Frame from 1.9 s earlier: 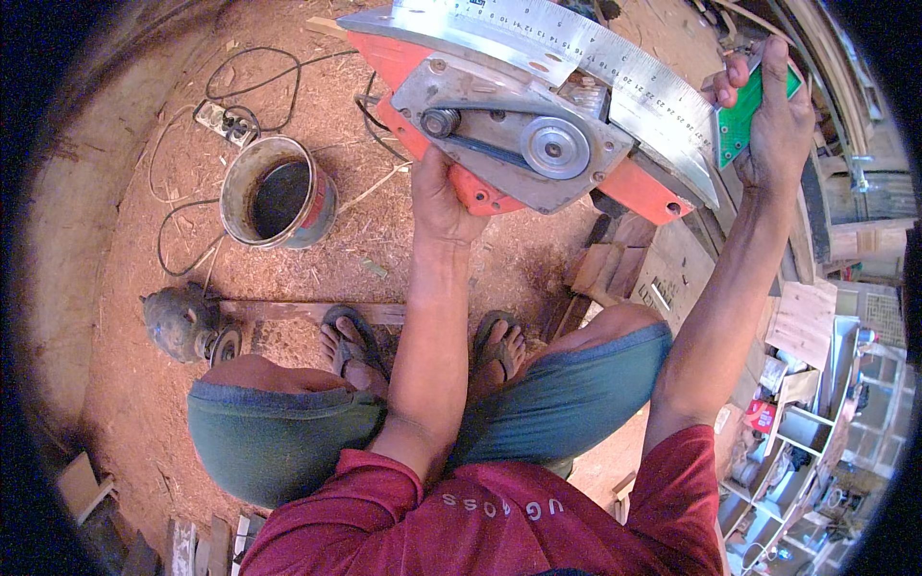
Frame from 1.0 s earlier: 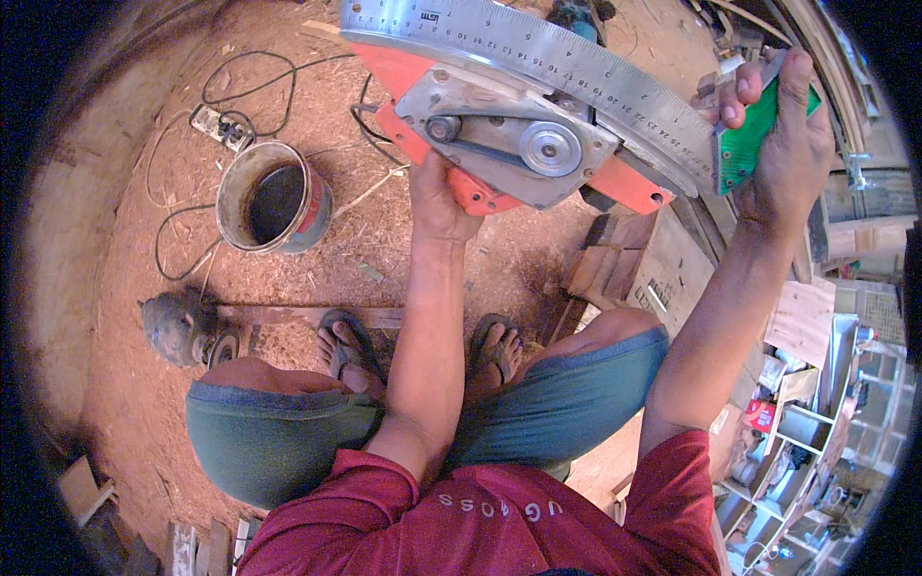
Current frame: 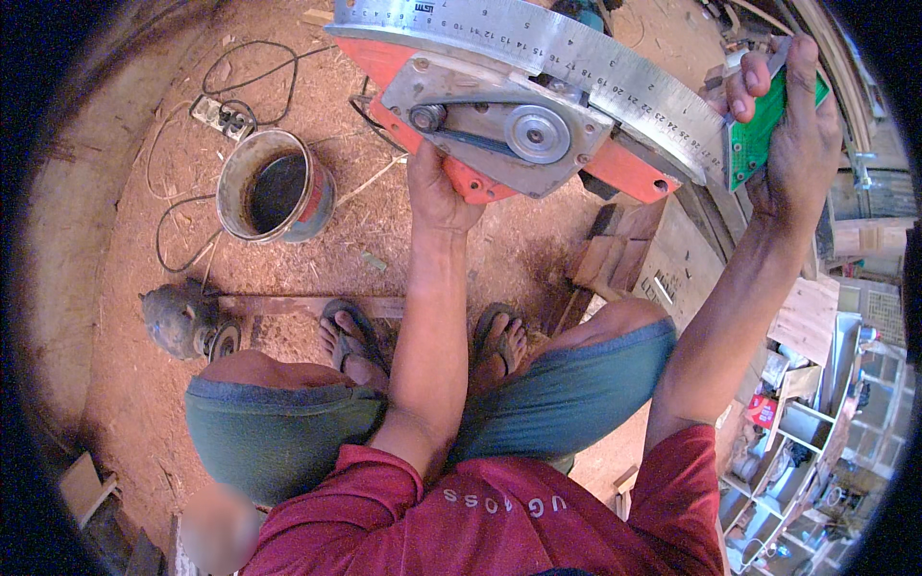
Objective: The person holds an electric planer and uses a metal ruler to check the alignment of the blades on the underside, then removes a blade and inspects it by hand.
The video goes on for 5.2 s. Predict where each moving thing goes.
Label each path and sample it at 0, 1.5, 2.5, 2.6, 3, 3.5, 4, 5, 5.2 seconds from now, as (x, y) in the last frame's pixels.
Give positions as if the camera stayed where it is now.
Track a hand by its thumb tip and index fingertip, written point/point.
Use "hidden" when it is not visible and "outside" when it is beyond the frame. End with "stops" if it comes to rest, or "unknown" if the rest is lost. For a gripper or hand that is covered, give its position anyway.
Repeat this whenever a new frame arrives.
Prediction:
orange electric planer: (494, 112) (500, 121) (485, 109) (500, 107) (486, 70) (461, 65) (466, 72) (421, 95) (440, 104)
metal try square ruler with green handle: (619, 76) (652, 84) (529, 215) (542, 214) (507, 203) (507, 203) (507, 203) (501, 209) (513, 206)
left hand: (420, 124)/(456, 94) (415, 121)/(459, 92) (400, 128)/(439, 97) (410, 122)/(451, 92) (387, 113)/(438, 65) (387, 105)/(420, 70) (408, 112)/(429, 81) (348, 131)/(388, 86) (356, 143)/(396, 102)
right hand: (803, 50)/(763, 55) (797, 29)/(766, 41) (566, 204)/(565, 206) (576, 204)/(575, 204) (598, 158)/(575, 118) (570, 104)/(556, 106) (558, 116)/(558, 107) (514, 220)/(554, 202) (509, 232)/(551, 204)

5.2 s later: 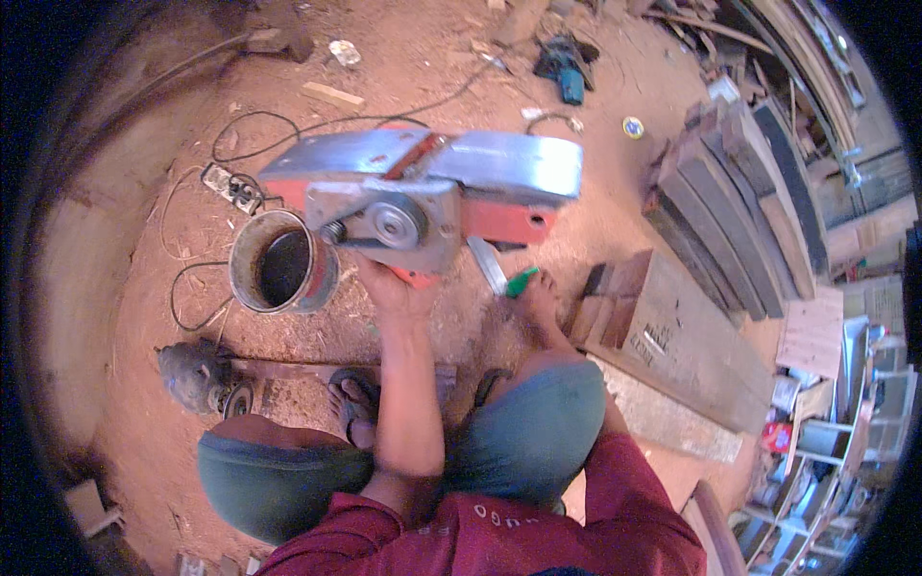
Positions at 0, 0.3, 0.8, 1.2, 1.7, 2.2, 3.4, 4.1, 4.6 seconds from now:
orange electric planer: (411, 199) (392, 202) (421, 194) (441, 209) (435, 207) (443, 204) (448, 205) (441, 203) (441, 202)
metal try square ruler with green handle: (496, 276) (485, 285) (608, 70) (509, 120) (505, 130) (512, 141) (520, 155) (492, 174) (492, 169)
left hand: (340, 240)/(373, 198) (344, 237)/(374, 195) (353, 228)/(395, 184) (366, 233)/(405, 190) (357, 240)/(397, 194) (362, 239)/(394, 196) (370, 230)/(403, 188) stops
right hand: (495, 302)/(532, 271) (509, 290)/(540, 265) (766, 98)/(740, 101) (694, 45)/(665, 65) (686, 42)/(660, 61) (677, 45)/(652, 59) (728, 59)/(698, 70) (718, 63)/(685, 77) (705, 58)/(677, 75)

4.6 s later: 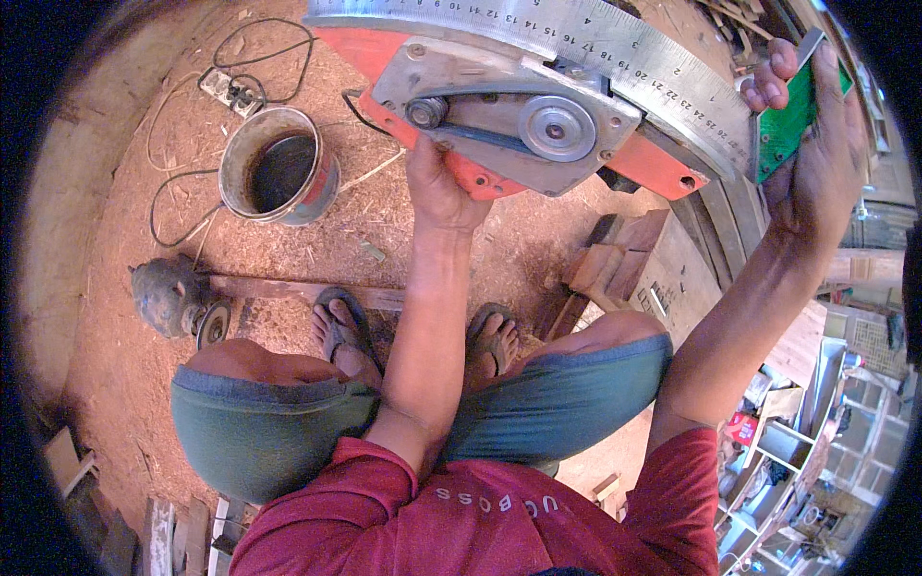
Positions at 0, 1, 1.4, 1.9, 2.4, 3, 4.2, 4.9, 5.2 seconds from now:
orange electric planer: (504, 104) (488, 98) (464, 95) (487, 91) (512, 118) (515, 162) (540, 68) (555, 67) (565, 62)
metal try square ruler with green handle: (644, 60) (673, 65) (516, 204) (583, 205) stops
left hand: (410, 118)/(454, 79) (415, 116)/(456, 82) (394, 122)/(430, 88) (406, 110)/(446, 74) (430, 114)/(475, 96) (443, 133)/(491, 115) (451, 97)/(489, 68) (468, 94)/(509, 63) (483, 94)/(529, 62)
right hand: (823, 61)/(796, 61) (749, 108)/(723, 97) (562, 196)/(557, 204) (758, 133)/(681, 55) (613, 331)/(618, 149) (592, 365)/(609, 212) (695, 157)/(608, 134) (723, 143)/(645, 122) (738, 141)/(651, 117)

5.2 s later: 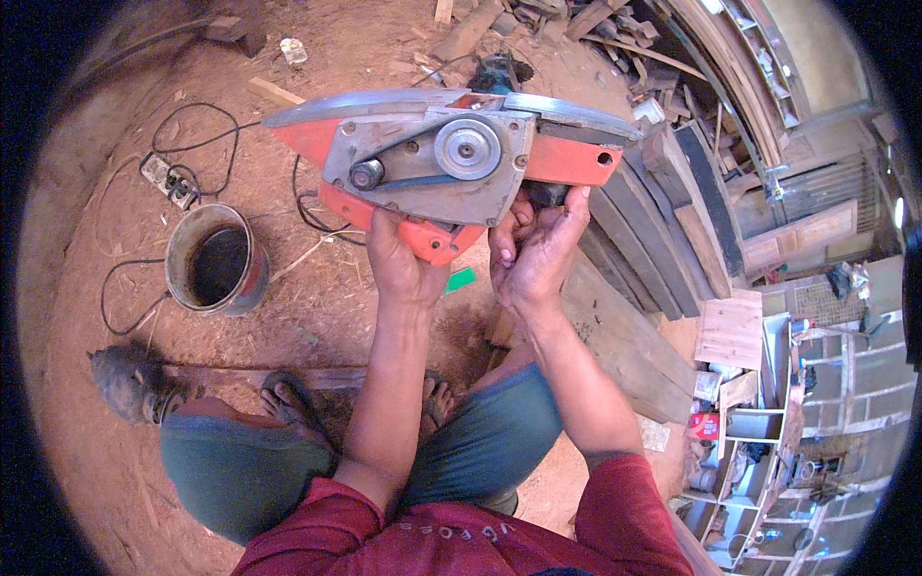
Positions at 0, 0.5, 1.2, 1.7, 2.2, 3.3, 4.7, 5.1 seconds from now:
orange electric planer: (439, 156) (439, 158) (447, 166) (449, 165) (375, 182) (400, 183) (426, 203) (434, 194)
metal try square ruler with green handle: (454, 282) (454, 282) (454, 282) (454, 282) (433, 273) (585, 86) (472, 165) (481, 159)
left hand: (377, 193)/(414, 157) (367, 193)/(409, 157) (384, 195)/(420, 164) (383, 194)/(405, 163) (315, 217)/(346, 179) (344, 200)/(381, 171) (342, 215)/(375, 179) (355, 210)/(374, 177)
right hand: (594, 186)/(516, 186) (603, 185)/(512, 177) (585, 183)/(521, 180) (585, 187)/(531, 205) (449, 282)/(481, 266) (707, 105)/(691, 109) (682, 102)/(659, 107) (673, 96)/(654, 103)

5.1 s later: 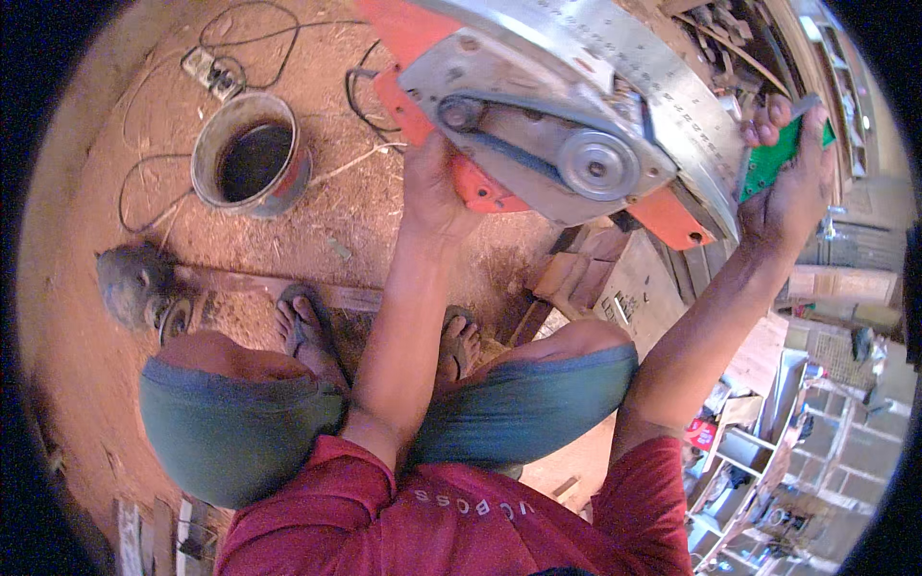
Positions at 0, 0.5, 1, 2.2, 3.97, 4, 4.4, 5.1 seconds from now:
orange electric planer: (536, 118) (551, 122) (550, 123) (550, 124) (523, 113) (523, 113) (523, 112) (514, 107)
metal try square ruler with green handle: (670, 84) (668, 79) (673, 76) (673, 71) (670, 88) (666, 86) (673, 90) (737, 115)
left hand: (439, 113)/(465, 84) (452, 114)/(475, 82) (434, 112)/(471, 82) (458, 119)/(477, 86) (441, 112)/(464, 85) unknown
right hand: (813, 110)/(792, 107) (815, 113)/(795, 109) (825, 117)/(802, 114) (831, 124)/(807, 121) (856, 143)/(831, 140) (855, 141)/(829, 138) (843, 125)/(819, 120) (813, 132)/(787, 112)

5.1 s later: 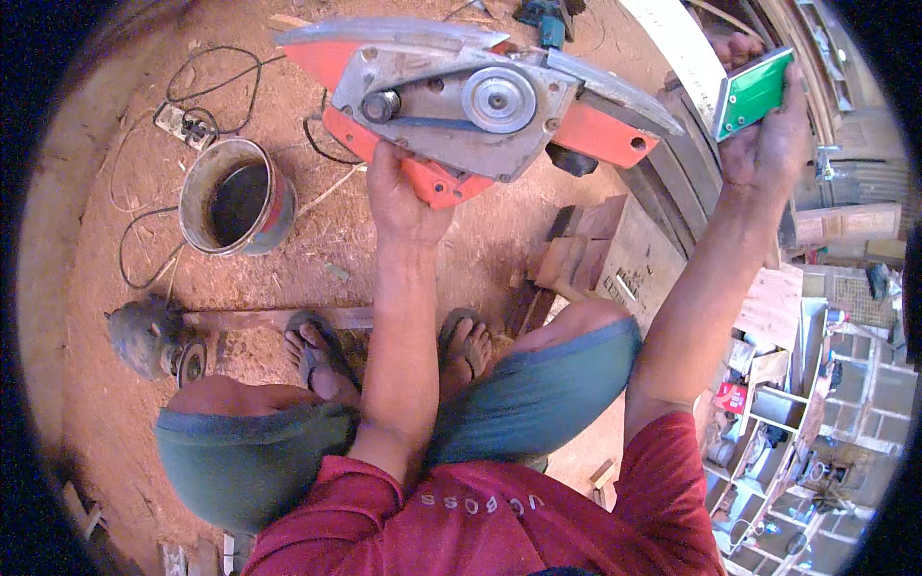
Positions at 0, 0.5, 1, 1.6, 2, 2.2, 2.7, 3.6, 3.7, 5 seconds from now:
orange electric planer: (464, 104) (442, 93) (404, 77) (310, 141) (322, 121) (321, 111) (325, 116) (352, 114) (357, 115) (358, 119)
metal try square ruler with green handle: (691, 60) (651, 94) (565, 168) (565, 168) (565, 168) (565, 168) (565, 168) (565, 168) (565, 168) hidden
right hand: (780, 63)/(748, 48) (544, 107)/(544, 110) (597, 145)/(593, 19) (465, 225)/(541, 16) (490, 181)/(550, 21) (484, 158)/(552, 21) (511, 156)/(540, 30) (546, 118)/(544, 47) (541, 130)/(542, 51) (500, 180)/(508, 117)

